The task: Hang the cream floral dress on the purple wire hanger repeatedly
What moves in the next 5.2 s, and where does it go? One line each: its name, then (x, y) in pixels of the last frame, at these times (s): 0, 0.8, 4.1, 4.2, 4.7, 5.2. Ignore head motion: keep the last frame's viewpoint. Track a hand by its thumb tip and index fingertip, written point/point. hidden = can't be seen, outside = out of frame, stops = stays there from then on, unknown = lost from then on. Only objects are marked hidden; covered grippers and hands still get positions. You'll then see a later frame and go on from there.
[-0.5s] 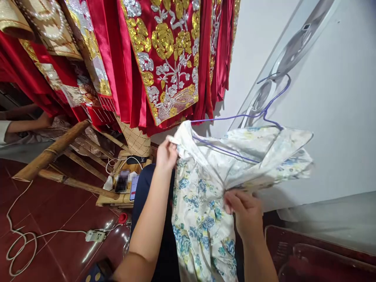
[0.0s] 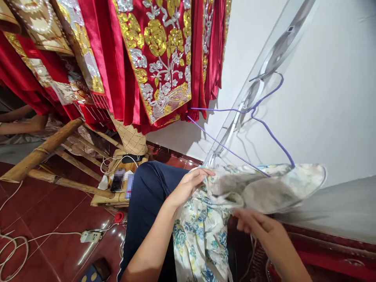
cream floral dress: (214, 211) (221, 208) (175, 176) (189, 175) (206, 190) (204, 191)
left hand: (208, 178)/(207, 184) (211, 187)/(198, 186) unknown
right hand: (241, 212)/(235, 216) (273, 166)/(278, 163) (247, 226)/(231, 204) (239, 229)/(221, 212) (242, 211)/(229, 218) (222, 192)/(220, 205)

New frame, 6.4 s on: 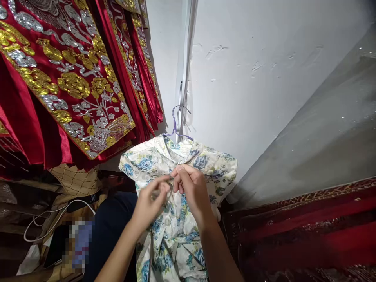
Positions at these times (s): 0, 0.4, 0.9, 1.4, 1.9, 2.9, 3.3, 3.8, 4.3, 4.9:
cream floral dress: (175, 208) (166, 207) (181, 228) (176, 249) (165, 255) (162, 220) (162, 221) (190, 202) (177, 199) (135, 237)
purple wire hanger: (176, 136) (176, 136) (176, 136) (176, 136) (176, 136) (176, 136) (182, 148) (176, 138) (167, 136) (126, 167)
left hand: (170, 190)/(173, 185) (146, 150)/(149, 148) (163, 202)/(161, 196) (168, 214)/(172, 217) (162, 230)/(167, 192) (126, 183)/(123, 181) (146, 151)/(153, 143) (141, 147)/(142, 139) (135, 142)/(141, 143) (152, 147)/(155, 160)
right hand: (176, 167)/(171, 178) (177, 174)/(174, 183) (167, 226)/(165, 245) (195, 205)/(183, 203) (179, 245)/(171, 224) (187, 171)/(192, 176) (197, 180)/(193, 166) unknown

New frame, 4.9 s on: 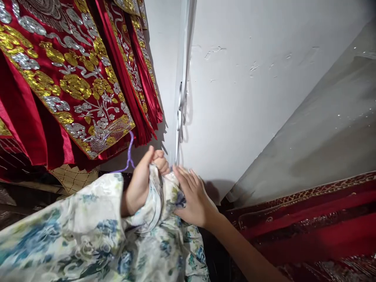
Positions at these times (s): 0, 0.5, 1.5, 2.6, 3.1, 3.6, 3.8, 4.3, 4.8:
cream floral dress: (138, 235) (164, 197) (164, 212) (164, 212) (164, 214) (165, 212) (165, 213) (164, 203) (163, 203)
purple wire hanger: (128, 166) (151, 156) (178, 145) stops
right hand: (175, 204)/(177, 168) (214, 172)/(222, 155) (170, 201)/(170, 202) (179, 224)/(185, 238) (180, 222)/(186, 236) (179, 223)/(183, 237) (177, 222)/(181, 236) (168, 218)/(171, 235) (169, 212)/(172, 230)

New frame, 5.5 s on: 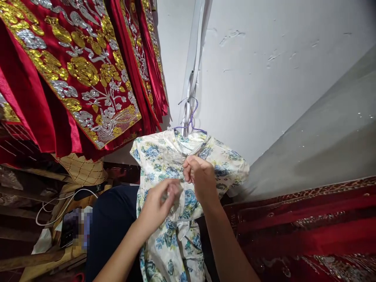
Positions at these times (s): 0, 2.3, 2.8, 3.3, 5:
cream floral dress: (176, 200) (178, 235) (180, 221) (171, 227) (200, 189)
left hand: (176, 191)/(180, 185) (186, 230)/(198, 242) (143, 184)/(147, 183) (162, 232)/(166, 224) (161, 134)/(164, 126)

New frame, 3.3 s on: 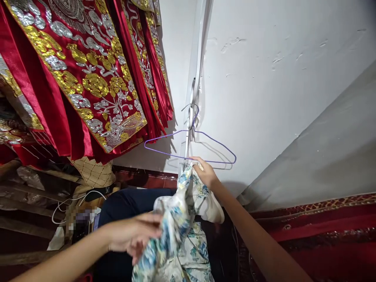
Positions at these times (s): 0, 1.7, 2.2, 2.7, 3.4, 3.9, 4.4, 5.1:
cream floral dress: (175, 231) (204, 193) (197, 194) (173, 213) (162, 221) (163, 210) (178, 190) (176, 204)
purple wire hanger: (192, 145) (195, 134) (193, 134) (163, 165) (135, 191) (149, 170) (185, 139) (185, 139)
left hand: (165, 235)/(170, 227) (164, 138)/(167, 130) (168, 138)/(171, 134) (192, 186)/(199, 179) (120, 217)/(125, 234) (141, 155)/(143, 158) (175, 179)/(169, 176) (174, 191)/(173, 194)

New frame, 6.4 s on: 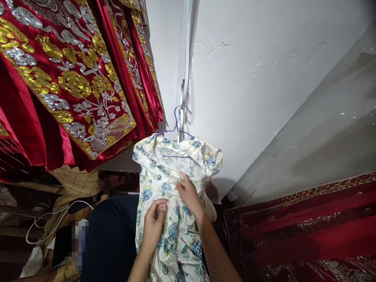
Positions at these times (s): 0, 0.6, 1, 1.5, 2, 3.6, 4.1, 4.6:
cream floral dress: (173, 205) (174, 205) (176, 206) (174, 206) (172, 202) (180, 229) (176, 229) (181, 209)
left hand: (168, 207)/(168, 203) (174, 210)/(175, 202) (177, 209)/(176, 214) (175, 211)/(174, 221) (187, 222)/(184, 232) (158, 200)/(162, 206) (167, 190)/(188, 185) (138, 187)/(138, 188)
right hand: (179, 183)/(178, 181) (181, 203)/(177, 204) (187, 204)/(191, 208) (178, 205)/(180, 217) (190, 171)/(187, 178) (190, 201)/(183, 199) unknown

